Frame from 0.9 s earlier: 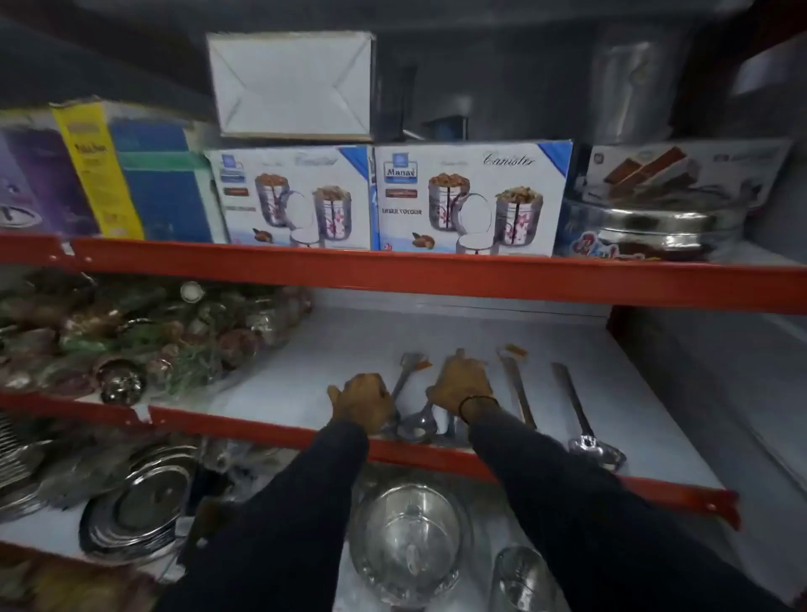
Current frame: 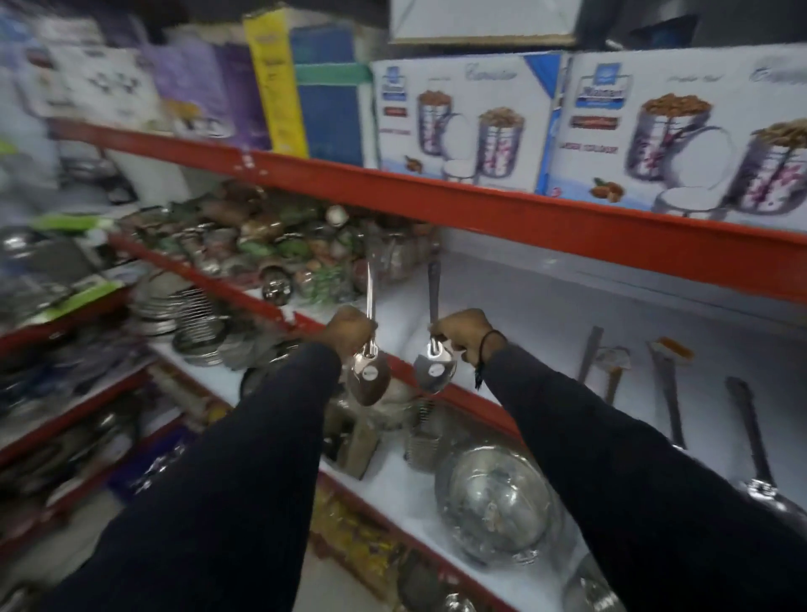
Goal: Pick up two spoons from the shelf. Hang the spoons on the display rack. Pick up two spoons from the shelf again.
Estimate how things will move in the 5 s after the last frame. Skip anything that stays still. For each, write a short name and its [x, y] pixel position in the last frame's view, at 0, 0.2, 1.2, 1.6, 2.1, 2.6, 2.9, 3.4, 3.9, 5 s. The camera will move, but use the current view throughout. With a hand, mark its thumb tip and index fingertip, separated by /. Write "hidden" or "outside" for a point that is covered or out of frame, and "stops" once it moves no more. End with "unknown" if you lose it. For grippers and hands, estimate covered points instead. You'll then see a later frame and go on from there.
steel serving spoon: [369, 338] [237, 375] hidden hidden hidden hidden hidden hidden hidden hidden
steel serving spoon: [434, 336] [317, 357] hidden hidden hidden hidden hidden hidden hidden hidden
round steel ladle: [759, 461] hidden hidden hidden hidden hidden hidden hidden hidden [788, 475]
left hand: [369, 330]/[371, 338] [239, 375]/[240, 377] unknown
right hand: [428, 333]/[434, 336] [314, 358]/[318, 357] unknown

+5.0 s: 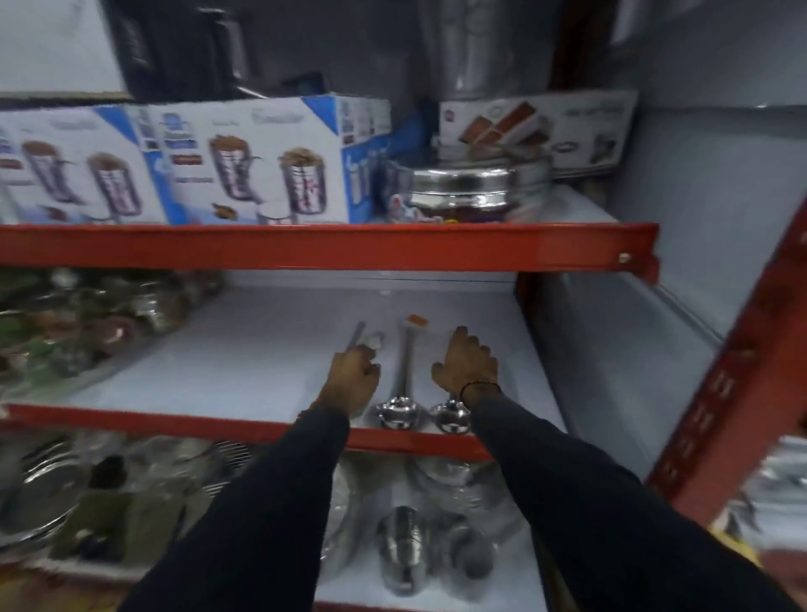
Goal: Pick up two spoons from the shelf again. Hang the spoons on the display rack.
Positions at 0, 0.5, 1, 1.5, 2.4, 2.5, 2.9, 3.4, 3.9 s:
round steel ladle: [402, 381] [391, 371] [1, 497] hidden hidden hidden hidden hidden hidden
round steel ladle: [454, 389] [434, 371] [116, 436] hidden hidden hidden hidden hidden hidden
left hand: [372, 373]/[370, 364] [392, 371]/[384, 365] [2, 486]/[6, 475] unknown
right hand: [436, 365]/[461, 334] [427, 369]/[436, 365] [120, 450]/[112, 442] unknown

